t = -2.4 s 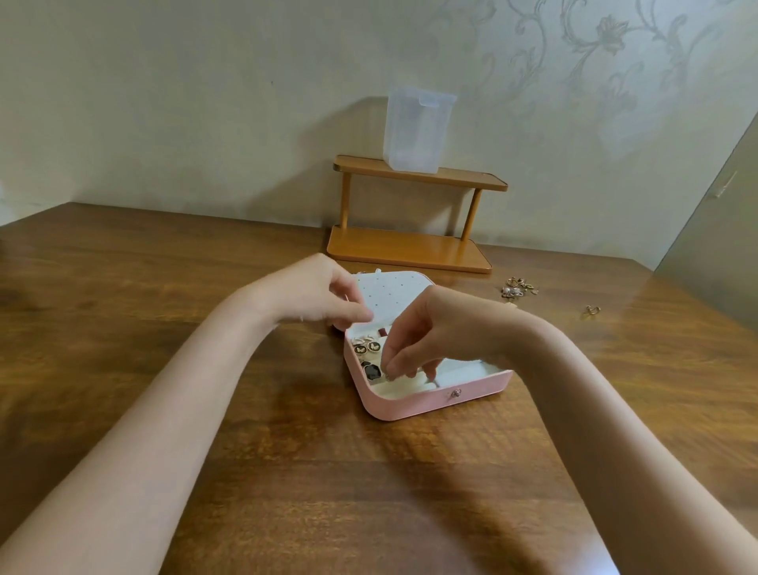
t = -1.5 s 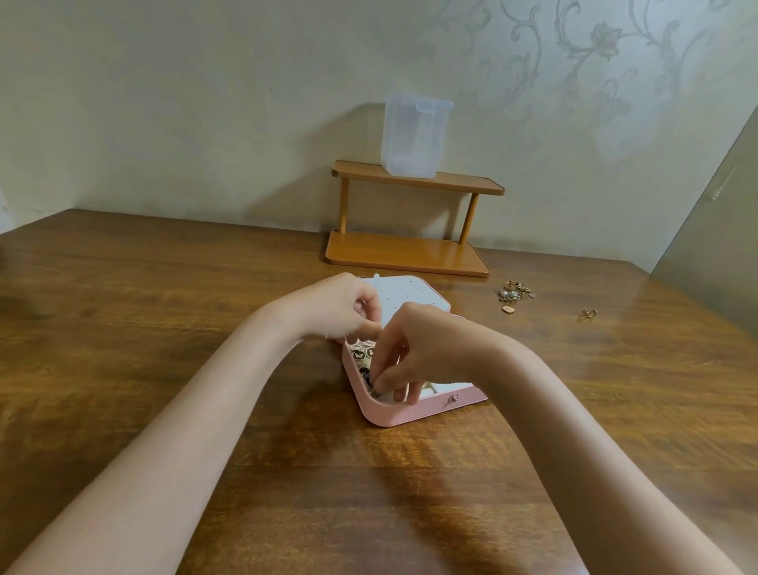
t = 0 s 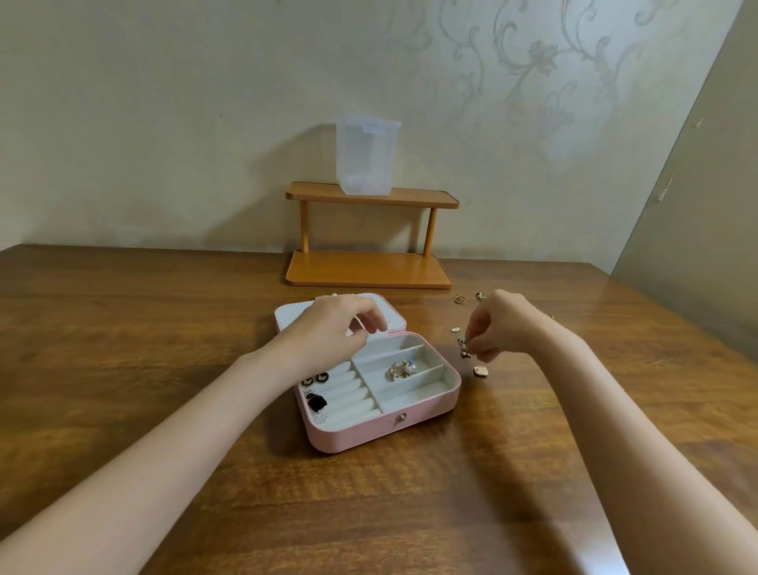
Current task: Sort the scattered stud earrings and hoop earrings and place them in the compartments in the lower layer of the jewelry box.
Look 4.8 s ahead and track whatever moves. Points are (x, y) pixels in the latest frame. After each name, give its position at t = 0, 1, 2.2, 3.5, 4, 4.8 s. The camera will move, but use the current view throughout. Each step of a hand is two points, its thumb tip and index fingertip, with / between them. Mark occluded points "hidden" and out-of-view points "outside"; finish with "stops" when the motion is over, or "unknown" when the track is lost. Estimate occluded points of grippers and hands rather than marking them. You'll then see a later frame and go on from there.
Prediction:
black square earring: (481, 371) hidden (325, 394) (332, 388) stops
gold rectangular earring: hidden (476, 351) (476, 351) (476, 351) (477, 350) (353, 336)
left hand: (365, 323)/(389, 327) (358, 322)/(371, 323) (326, 398)/(330, 401) (319, 356)/(317, 362) (314, 344)/(333, 351) (352, 321)/(358, 319)
right hand: (471, 350)/(469, 347) (452, 322)/(441, 321) (331, 384)/(329, 384) (454, 308)/(435, 313) (485, 348)/(486, 346) (352, 327)/(350, 335)

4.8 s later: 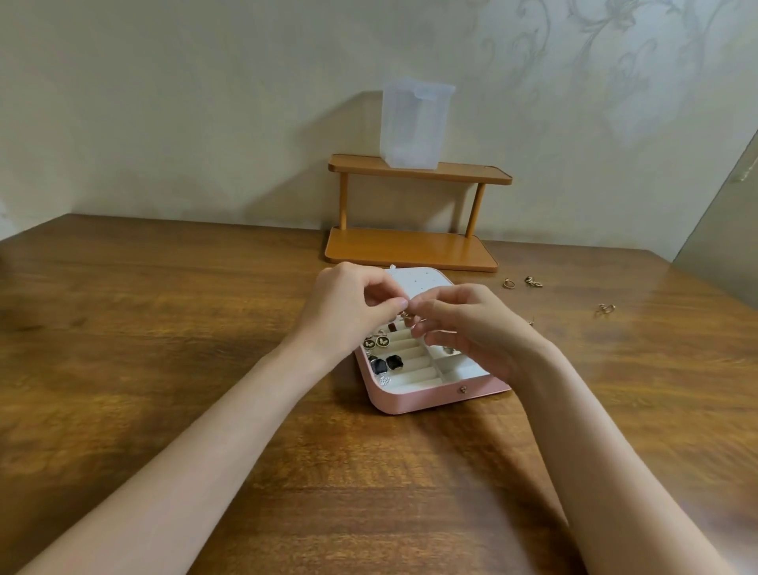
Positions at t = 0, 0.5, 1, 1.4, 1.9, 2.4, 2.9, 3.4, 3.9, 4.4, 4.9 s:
gold rectangular earring: (409, 315) (419, 344) (418, 358) (421, 379) stops
pearl and gold earring: (519, 333) (519, 333) (519, 333) (519, 333) (519, 333) (519, 333) (519, 333) (528, 322) (485, 325) (470, 346) hidden
left hand: (405, 299)/(412, 298) (409, 325)/(414, 329) (406, 350)/(406, 353) (409, 378)/(412, 378) (409, 374)/(417, 369) (412, 357)/(421, 365) (422, 366)/(420, 366) (424, 332)/(416, 341) (423, 326)/(416, 334) stops
right hand: (406, 306)/(403, 315) (411, 336)/(413, 341) (408, 353)/(411, 357) (407, 368)/(411, 369) (402, 368)/(410, 372) (411, 363)/(412, 368) (506, 303)/(490, 308) (521, 306)/(518, 304) (478, 317)/(472, 312) (530, 293)/(521, 299) (531, 312)/(518, 315)

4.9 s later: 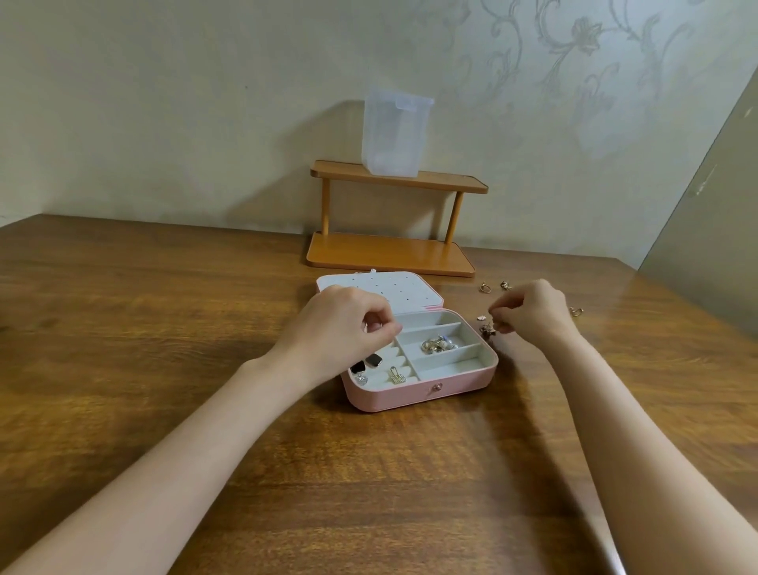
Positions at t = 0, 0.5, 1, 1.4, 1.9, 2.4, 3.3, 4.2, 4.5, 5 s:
round silver stud earring: (490, 328) (419, 299) (397, 299) (377, 303) (385, 341) (372, 376) stops
left hand: (402, 320)/(397, 331) (421, 304)/(425, 285) (398, 296)/(403, 300) (380, 288)/(376, 291) (373, 345)/(366, 345) (364, 357)/(360, 356) (365, 358)/(362, 352) (363, 346)/(362, 345) (362, 354)/(363, 355) (381, 316)/(379, 316)
right hand: (505, 315)/(493, 317) (431, 279)/(411, 264) (401, 292)/(393, 293) (379, 307)/(376, 305) (387, 343)/(375, 343) (369, 373)/(360, 373) (376, 337)/(373, 337) (380, 349)/(366, 348) (371, 359)/(360, 356) (478, 292)/(463, 298)

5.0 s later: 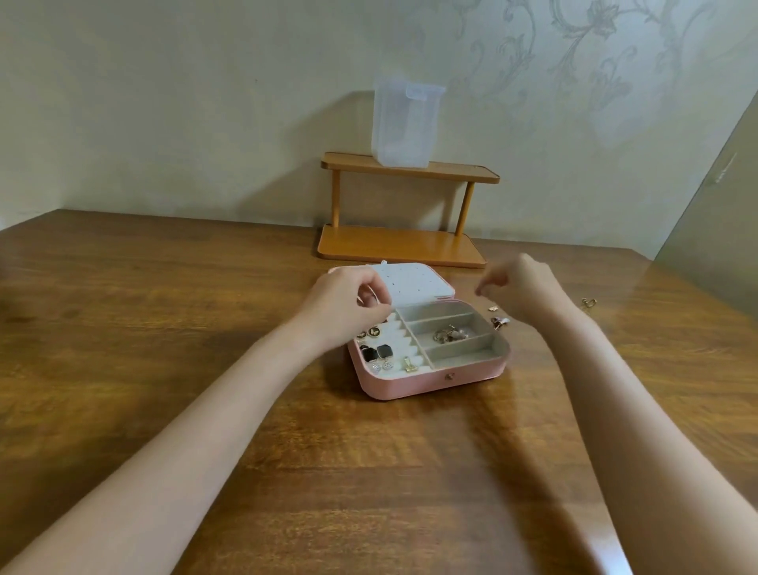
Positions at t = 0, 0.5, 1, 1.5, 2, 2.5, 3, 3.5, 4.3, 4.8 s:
small dangling metal earring: (499, 322) (499, 309) (460, 274) (449, 297) (450, 310) (450, 335) hidden hidden hidden hidden
small pink stud earring: (493, 308) (493, 308) (493, 308) (493, 308) (497, 313) (490, 317) (401, 282) (394, 310) (389, 357) (378, 371)
left hand: (393, 305)/(391, 305) (404, 297)/(408, 298) (449, 283)/(454, 274) (449, 283)/(463, 291) (450, 297)/(462, 301) (426, 285)/(445, 284) (401, 281)/(401, 280) (380, 305)/(384, 309) (381, 341)/(383, 331) (382, 344)/(383, 333)
right hand: (490, 282)/(474, 289) (506, 307)/(499, 304) (463, 273)/(449, 279) (514, 260)/(499, 267) (507, 306)/(493, 308) (501, 311)/(485, 315) (403, 282)/(400, 279) (395, 311)/(390, 312) (391, 359)/(388, 362) (376, 371)/(375, 372)

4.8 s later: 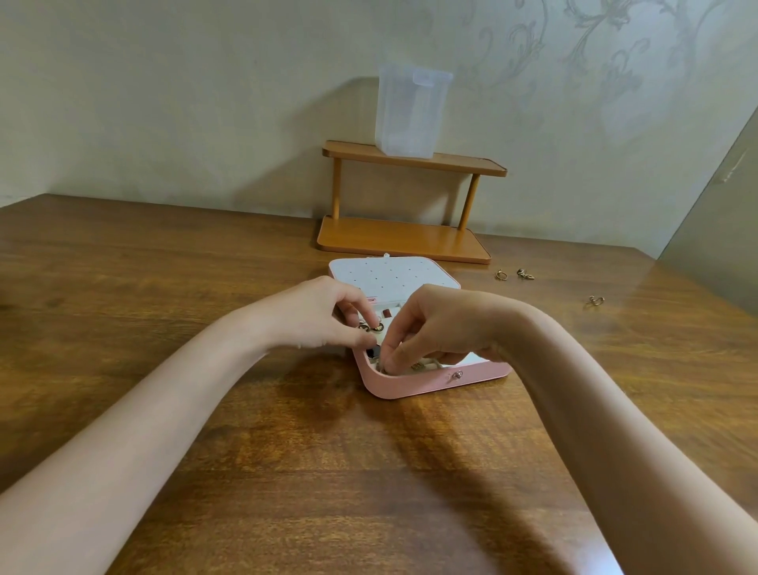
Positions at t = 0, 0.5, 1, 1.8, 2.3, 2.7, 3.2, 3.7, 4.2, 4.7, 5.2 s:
gold rectangular earring: (522, 273) (522, 273) (521, 278) (519, 286) (504, 257) (489, 267) (491, 277) (489, 300) (480, 301) (475, 291) (473, 298)
thin gold hoop earring: (529, 276) (529, 276) hidden hidden (511, 258) (486, 260) (478, 269) (463, 331) (463, 302) (466, 293) (461, 302)
left hand: (387, 339)/(388, 328) (384, 340)/(388, 328) (404, 290)/(408, 291) (451, 279)/(457, 284) (495, 261)/(503, 260) (469, 267)/(470, 264) (466, 276)/(471, 269) (456, 330)/(470, 331) (460, 293)/(460, 298) (456, 289)/(463, 290) (462, 296)/(466, 287)
right hand: (381, 369)/(379, 369) (384, 363)/(388, 360) (446, 295)/(441, 305) (516, 284)/(502, 282) (497, 251)/(490, 251) (493, 267)/(473, 253) (492, 273)/(474, 256) (488, 293)/(477, 291) (481, 297)/(469, 292) (481, 290)/(469, 291) (470, 295)/(466, 297)

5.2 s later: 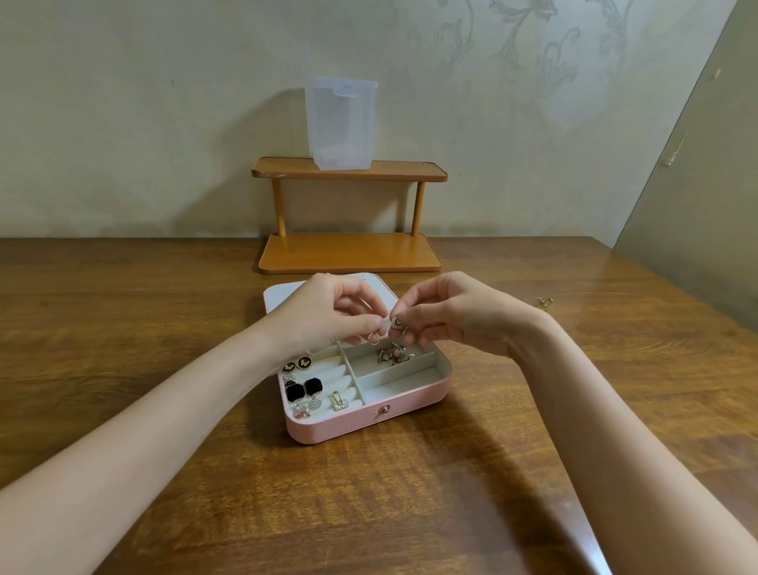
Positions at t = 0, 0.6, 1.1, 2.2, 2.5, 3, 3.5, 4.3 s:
gold rectangular earring: (398, 325) (380, 316) (347, 346) (352, 394) stops
left hand: (386, 324)/(389, 315) (374, 315)/(381, 304) (349, 343)/(350, 344) (357, 384)/(348, 378) (354, 378)/(354, 371) (345, 378)/(352, 365) (332, 366)/(336, 369) (402, 295)/(409, 296)
right hand: (397, 321)/(392, 324) (387, 306)/(377, 314) (361, 340)/(349, 341) (346, 384)/(339, 383) (348, 380)/(341, 378) (344, 378)/(335, 377) (392, 309)/(379, 314) (430, 300)/(428, 294)

